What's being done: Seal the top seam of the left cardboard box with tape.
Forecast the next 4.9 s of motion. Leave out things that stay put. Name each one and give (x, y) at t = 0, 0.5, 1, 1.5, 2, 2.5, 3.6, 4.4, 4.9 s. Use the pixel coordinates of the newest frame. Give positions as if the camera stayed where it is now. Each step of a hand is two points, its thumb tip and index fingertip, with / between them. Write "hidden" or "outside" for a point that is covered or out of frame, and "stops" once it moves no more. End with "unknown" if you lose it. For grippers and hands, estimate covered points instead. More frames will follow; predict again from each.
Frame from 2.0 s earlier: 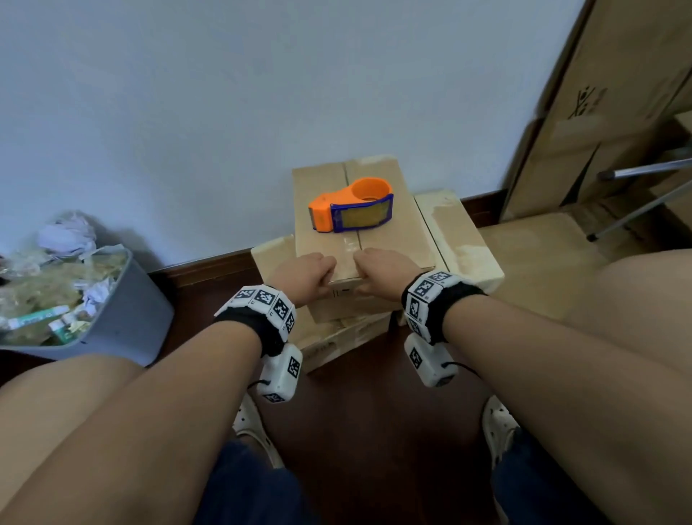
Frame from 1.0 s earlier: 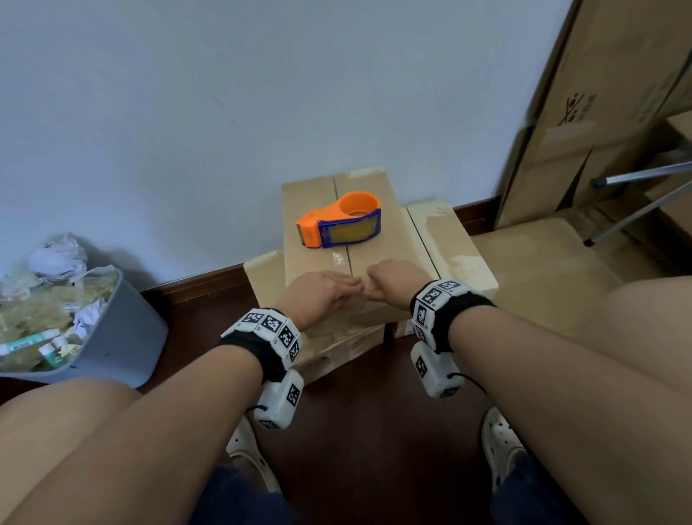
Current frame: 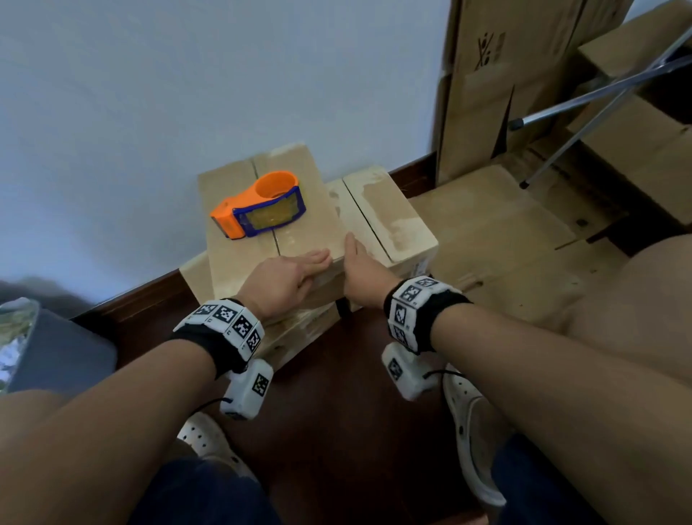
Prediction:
left hand: (306, 281)/(330, 258) (305, 280)/(330, 258) (303, 277)/(330, 255) (305, 275)/(330, 257) (342, 265)/(337, 245) (342, 270)/(337, 251) (277, 286)/(273, 274) (212, 287)/(211, 291) (213, 287)/(210, 279)
right hand: (347, 278)/(351, 238) (351, 241)/(346, 258) (366, 239)/(362, 258) (363, 238)/(361, 260) (341, 237)/(347, 237) (340, 239)/(345, 240) (343, 238)/(346, 255) (342, 237)/(344, 254) (337, 243)/(341, 248)

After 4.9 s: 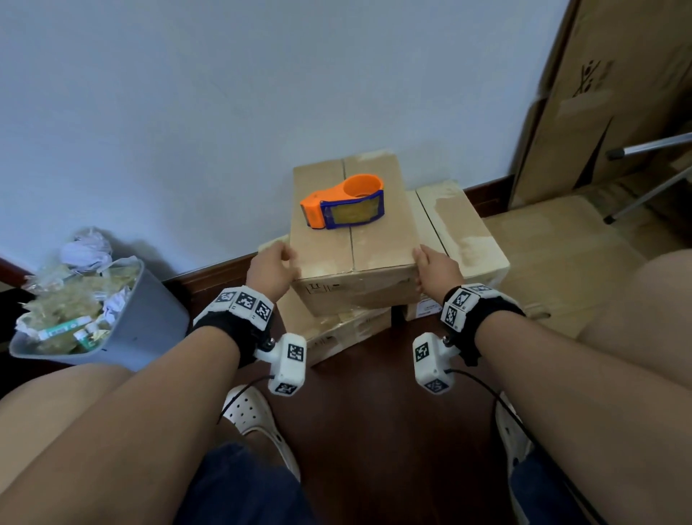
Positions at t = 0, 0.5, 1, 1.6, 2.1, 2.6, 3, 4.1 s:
orange and blue tape dispenser: (344, 202) (344, 202) (344, 202) (330, 220) (399, 201) (433, 197) (447, 210) (435, 222)
brown cardboard box with centre seam: (353, 231) (350, 230) (351, 231) (334, 252) (332, 246) (372, 262) (368, 259) (373, 234)
left hand: (296, 271)/(294, 263) (367, 270)/(385, 250) (366, 270)/(383, 252) (294, 283)/(314, 280) (362, 309)/(356, 246) (293, 273)/(321, 240) (319, 274)/(314, 248) (359, 282)/(374, 252)
right hand: (415, 247)/(416, 253) (402, 251)/(401, 253) (416, 229)/(416, 242) (331, 244)/(341, 235) (392, 221)/(407, 231) (424, 220)/(439, 236) (437, 231)/(450, 214) (430, 234)/(446, 249)

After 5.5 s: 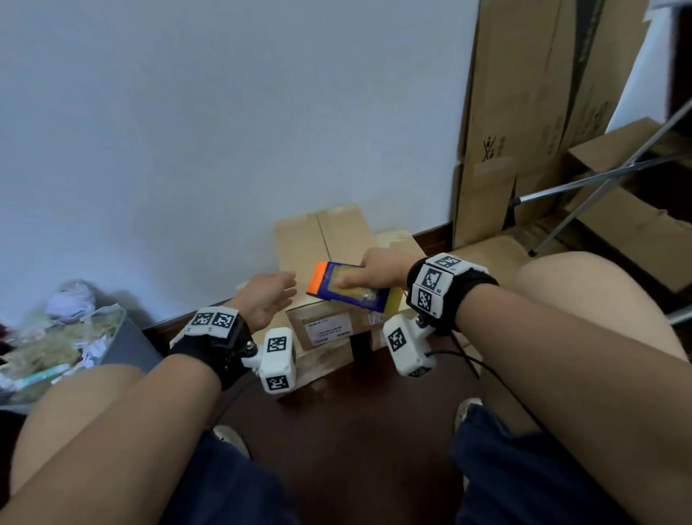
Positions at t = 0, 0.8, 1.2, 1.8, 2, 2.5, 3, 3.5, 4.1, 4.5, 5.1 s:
orange and blue tape dispenser: (348, 286) (346, 325) (348, 326) (338, 320) (335, 320) (358, 316) (339, 306) (336, 307) (333, 304) (327, 302) (325, 302)
left hand: (295, 273)/(298, 276) (307, 309)/(314, 311) (310, 313)/(315, 314) (297, 308)/(306, 307) (294, 307)/(302, 308) (280, 309)/(285, 307) (282, 319)/(277, 309) (284, 320)/(278, 310) (286, 320)/(280, 311) (284, 318)/(279, 308) (279, 315)/(279, 304)
right hand: (335, 280)/(364, 285) (333, 316)/(353, 326) (334, 318)/(364, 327) (323, 316)/(356, 321) (320, 316)/(351, 320) (346, 312)/(374, 311) (337, 300)/(360, 303) (332, 300)/(354, 302) (329, 296)/(341, 302) (320, 310)/(339, 302) (323, 296)/(333, 294)

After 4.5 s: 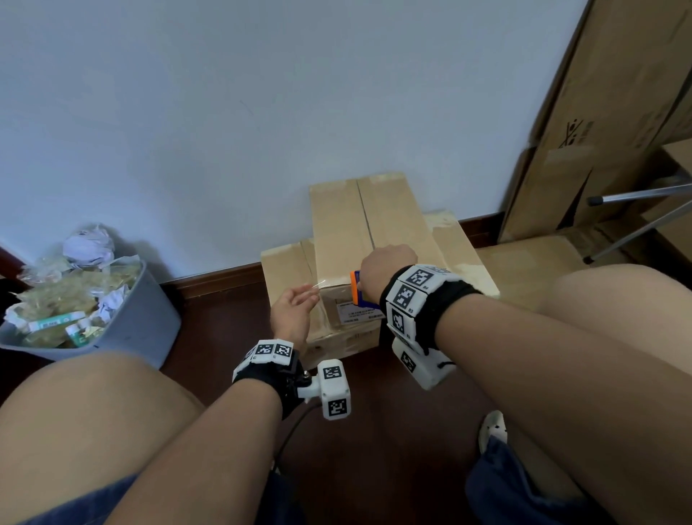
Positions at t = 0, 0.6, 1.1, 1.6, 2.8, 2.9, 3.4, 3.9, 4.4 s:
left hand: (317, 299)/(312, 287) (312, 295)/(312, 283) (264, 295)/(259, 281) (341, 290)/(335, 286) (305, 292)/(307, 294) (310, 289)/(311, 289) (335, 288)/(316, 280) (303, 297)/(308, 276) (311, 291)/(312, 292)
right hand: (358, 297)/(380, 290) (365, 282)/(375, 281) (361, 286)/(380, 291) (365, 277)/(380, 287) (354, 308)/(379, 294) (358, 302)/(377, 296) (365, 284)/(374, 284) (363, 289)/(382, 292) (361, 292)/(380, 293)

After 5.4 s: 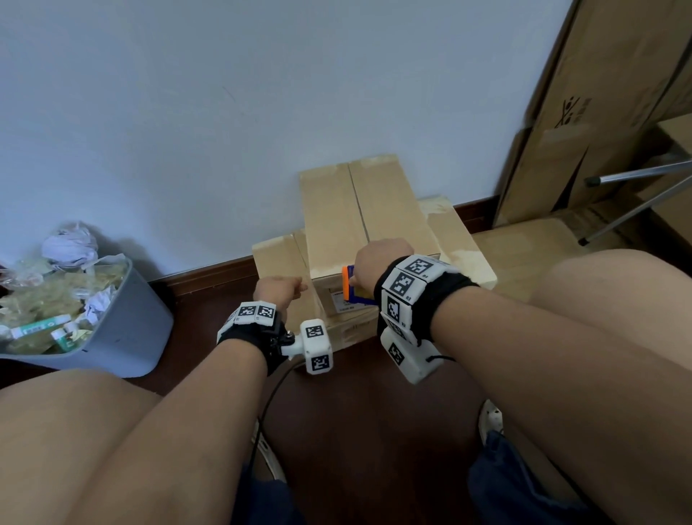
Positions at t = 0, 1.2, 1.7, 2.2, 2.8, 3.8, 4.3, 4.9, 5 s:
orange and blue tape dispenser: (358, 284) (358, 283) (359, 284) (357, 287) (363, 283) (379, 282) (397, 278) (485, 261) (484, 262)
left hand: (301, 278)/(304, 284) (313, 277)/(317, 281) (310, 278)/(310, 289) (304, 278)/(304, 278) (336, 281)/(332, 274) (334, 276)/(329, 281) stops
right hand: (347, 295)/(373, 278) (346, 291)/(375, 278) (358, 282)/(368, 278) (352, 284)/(368, 279) (360, 274)/(380, 279) (376, 285)/(404, 276) (392, 281)/(423, 275) (481, 265)/(512, 261) (479, 268)/(509, 263)

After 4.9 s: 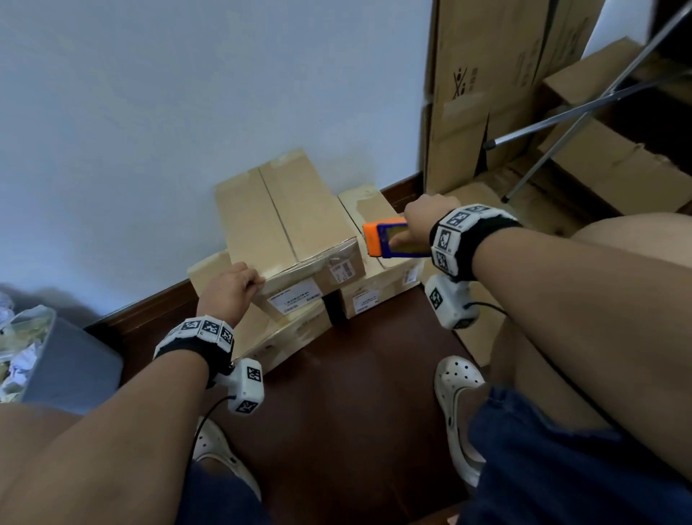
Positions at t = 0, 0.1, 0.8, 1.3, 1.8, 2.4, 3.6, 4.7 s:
orange and blue tape dispenser: (394, 238) (393, 239) (395, 236) (383, 233) (378, 231) (378, 230) (381, 233) (378, 247)
left hand: (260, 283)/(257, 288) (260, 284)/(257, 289) (260, 281)/(257, 287) (262, 281)/(257, 285) (295, 273)/(277, 266) (317, 253)/(289, 259) (352, 242)/(339, 221) (348, 254)/(331, 223)
right hand: (389, 243)/(418, 233) (388, 246)/(416, 236) (392, 239)/(420, 231) (381, 236)/(403, 232) (383, 227)/(393, 224) (380, 231)/(392, 227) (377, 235)/(393, 224) (382, 256)/(403, 250)

